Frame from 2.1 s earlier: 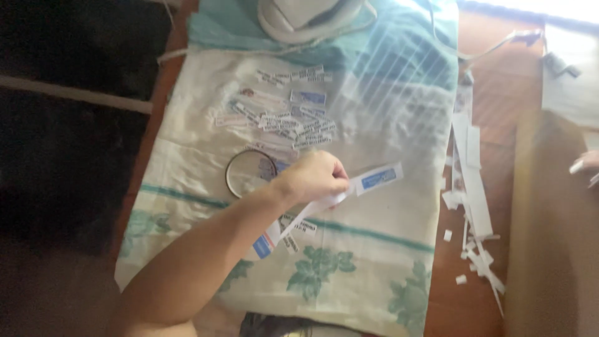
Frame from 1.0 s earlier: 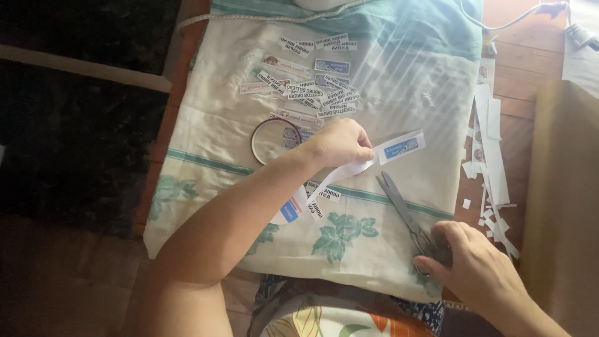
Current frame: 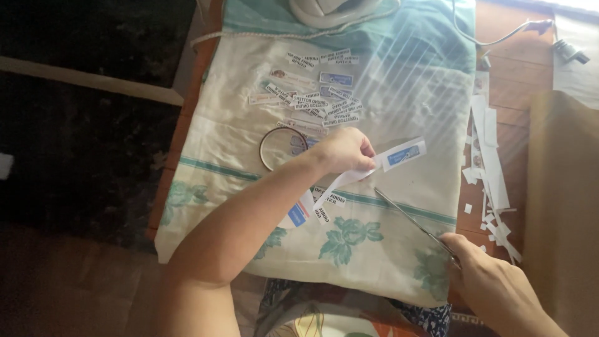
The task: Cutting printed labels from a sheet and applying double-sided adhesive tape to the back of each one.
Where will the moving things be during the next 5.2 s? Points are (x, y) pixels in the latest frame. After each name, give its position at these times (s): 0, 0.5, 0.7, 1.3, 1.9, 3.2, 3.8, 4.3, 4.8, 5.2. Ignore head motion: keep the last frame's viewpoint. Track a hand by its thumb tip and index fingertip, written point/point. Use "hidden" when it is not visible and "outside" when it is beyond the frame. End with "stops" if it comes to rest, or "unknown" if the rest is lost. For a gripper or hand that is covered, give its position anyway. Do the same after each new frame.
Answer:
metal scissors: (429, 234) (452, 236) (430, 229) (407, 201) (400, 196) (400, 195) (400, 192) (398, 192) (398, 191) (396, 187)
right hand: (448, 269)/(447, 241) (451, 283)/(463, 282) (460, 258)/(438, 278) (416, 227)/(414, 244) (392, 219)/(403, 236) (388, 222)/(396, 230) (392, 211)/(400, 231) (385, 214)/(395, 227) (387, 217)/(398, 228) (383, 212)/(394, 225)

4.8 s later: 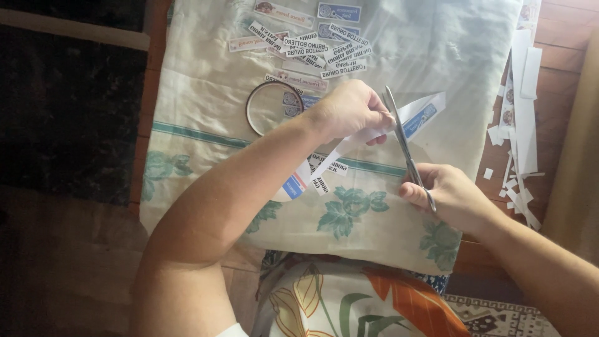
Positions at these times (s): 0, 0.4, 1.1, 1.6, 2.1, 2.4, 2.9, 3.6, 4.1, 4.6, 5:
metal scissors: (408, 155) (406, 151) (405, 150) (495, 61) (451, 55) (457, 52) (498, 33) (405, 73) (382, 85) (395, 72) (422, 48)
ribbon spool with blue and white label: (292, 183) (292, 183) (292, 183) (292, 183) (271, 152) (289, 182) (294, 178) stops
long white ribbon: (352, 142) (352, 142) (350, 142) (348, 147) (383, 163) (386, 147) (358, 134) (364, 131) (363, 134) (362, 138) (387, 118)
short white ribbon piece: hidden hidden hidden (414, 108) (414, 108) (415, 107) (443, 68) (395, 113) (397, 113) (400, 113) (416, 101)
left hand: (389, 122)/(391, 125) (391, 126)/(391, 127) (394, 122)/(390, 125) (376, 145)/(384, 126) (376, 163)/(376, 160) (377, 150)/(379, 149) (382, 114)/(385, 123) (388, 113)/(392, 127) (391, 117)/(398, 120) (403, 119)/(380, 143) (349, 196)/(360, 111)
right hand: (393, 187)/(405, 198) (389, 182)/(401, 194) (389, 183)/(404, 196) (463, 115)/(463, 109) (460, 72)/(462, 78) (459, 76)/(454, 77) (487, 75)/(500, 68) (418, 91)/(420, 82) (395, 111)/(400, 97) (422, 100)/(418, 95) (444, 86)/(453, 83)

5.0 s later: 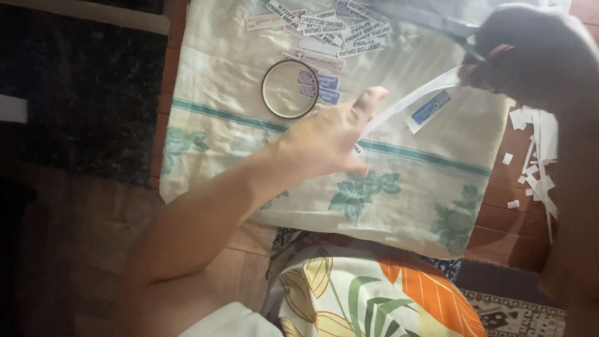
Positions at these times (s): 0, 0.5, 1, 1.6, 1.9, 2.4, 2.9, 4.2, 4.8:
metal scissors: (449, 28) (490, 21) (495, 19) (486, 21) (484, 20) (530, 22) (502, 17) (529, 109) (448, 162)
long white ribbon: (407, 101) (403, 109) (457, 78) (396, 99) (396, 99) (397, 99) (395, 100) (388, 104) (377, 104)
short white ribbon piece: (440, 82) (458, 83) (467, 75) (457, 68) (456, 69) (459, 68) (457, 68) (441, 70) (432, 68)
left hand: (364, 176)/(381, 91) (326, 155)/(327, 112) (444, 91)/(448, 71) (428, 81)/(431, 83) (432, 86)/(432, 82) (431, 85)/(435, 82) (429, 86)/(433, 83) (429, 82)/(434, 89) (435, 75)/(438, 76)
right hand: (470, 69)/(480, 65) (487, 71)/(485, 78) (495, 74)/(503, 62) (521, 62)/(490, 56) (504, 63)/(495, 51) (493, 37)/(509, 33) (485, 67)/(504, 54) (514, 158)/(501, 145) (452, 197)/(456, 212)

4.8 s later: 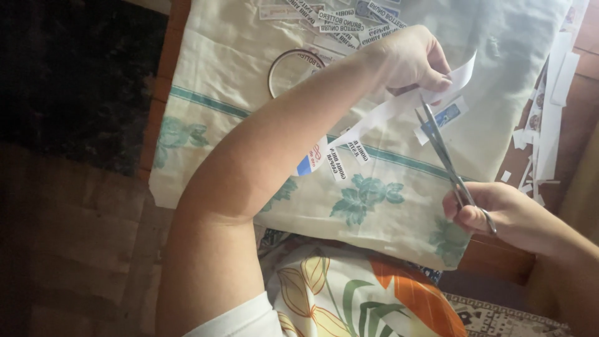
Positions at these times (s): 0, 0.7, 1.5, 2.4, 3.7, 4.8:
metal scissors: (452, 173) (447, 160) (446, 155) (450, 153) stops
short white ribbon piece: (456, 81) (455, 81) (460, 83) (467, 82) (474, 78) (476, 80)
left hand: (451, 87)/(453, 87) (448, 91)/(450, 84) (450, 92)/(452, 86) (455, 94)/(460, 90) (466, 90)/(465, 89) (467, 93)/(466, 88)
right hand: (456, 209)/(455, 223) (433, 194)/(450, 204) (430, 186)/(441, 194) (434, 189)/(452, 196) (431, 184)/(441, 191) (431, 183)/(443, 191)

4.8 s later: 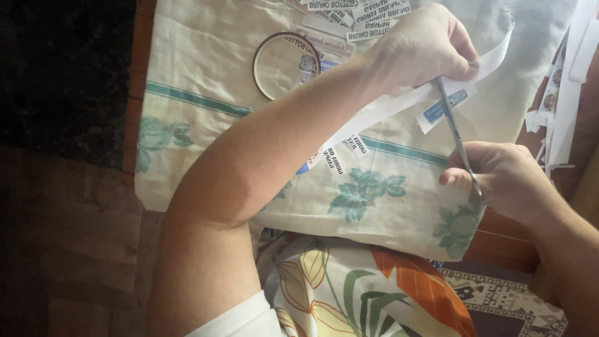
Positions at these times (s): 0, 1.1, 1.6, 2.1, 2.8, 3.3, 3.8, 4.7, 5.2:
metal scissors: (459, 142) (459, 140) (461, 140) (460, 138) (460, 136) (459, 137) (483, 102) (537, 23) (534, 16)
short white ribbon piece: (488, 62) (491, 61) (494, 63) (493, 58) (498, 56) (501, 55) (488, 54) (451, 62) (445, 51)
short white ribbon piece: hidden hidden hidden hidden hidden hidden (478, 62) (453, 65) (453, 55)
left hand: (477, 77)/(475, 72) (480, 76)/(478, 72) (482, 80)/(480, 72) (481, 74)/(482, 65) (484, 72)/(487, 62) (489, 66)/(491, 63) (475, 63)/(479, 60) (430, 67)/(440, 73) (433, 82)/(384, 50)

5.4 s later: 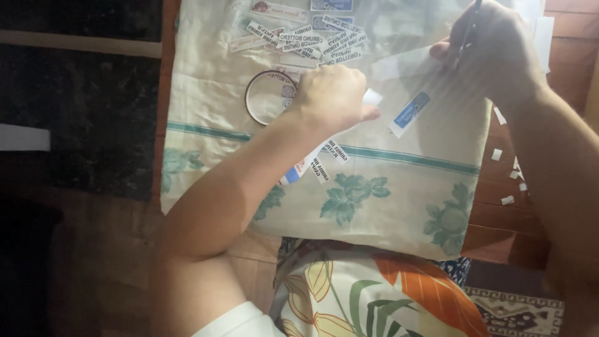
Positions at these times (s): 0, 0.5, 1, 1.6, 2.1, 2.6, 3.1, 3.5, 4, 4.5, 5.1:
metal scissors: (469, 28) (463, 12) (483, 69) (432, 61) (430, 47) (439, 42) (440, 38) (436, 36) (437, 32) outside (466, 141)
long white ribbon: (370, 99) (379, 95) (349, 121) (344, 126) (348, 122) (347, 123) (348, 121) (347, 121) (347, 120) (357, 98) (355, 89)
short white ribbon piece: (405, 65) (416, 51) (396, 141) (382, 88) (385, 89) (390, 86) (391, 84) (389, 85) (389, 81) (401, 56) (399, 33)
short white ribbon piece: (402, 67) (407, 60) (383, 66) stops
left hand: (376, 111)/(348, 103) (374, 103)/(371, 115) (380, 93)/(381, 100) (389, 96)/(391, 103) (381, 101)/(392, 107) (378, 105)/(368, 105) (376, 106)/(372, 96) (376, 106)/(374, 97) (375, 105)/(375, 93) (376, 81)/(384, 80) (373, 58)/(392, 54)
right hand: (459, 51)/(457, 45) (452, 36)/(461, 39) (494, 73)/(432, 105) (383, 91)/(408, 83) (407, 69)/(414, 65) (421, 59)/(424, 54) (410, 78)/(428, 57) (426, 56)/(431, 54) (427, 49)/(428, 45) (443, 24)/(446, 19) (471, 180)/(485, 176)

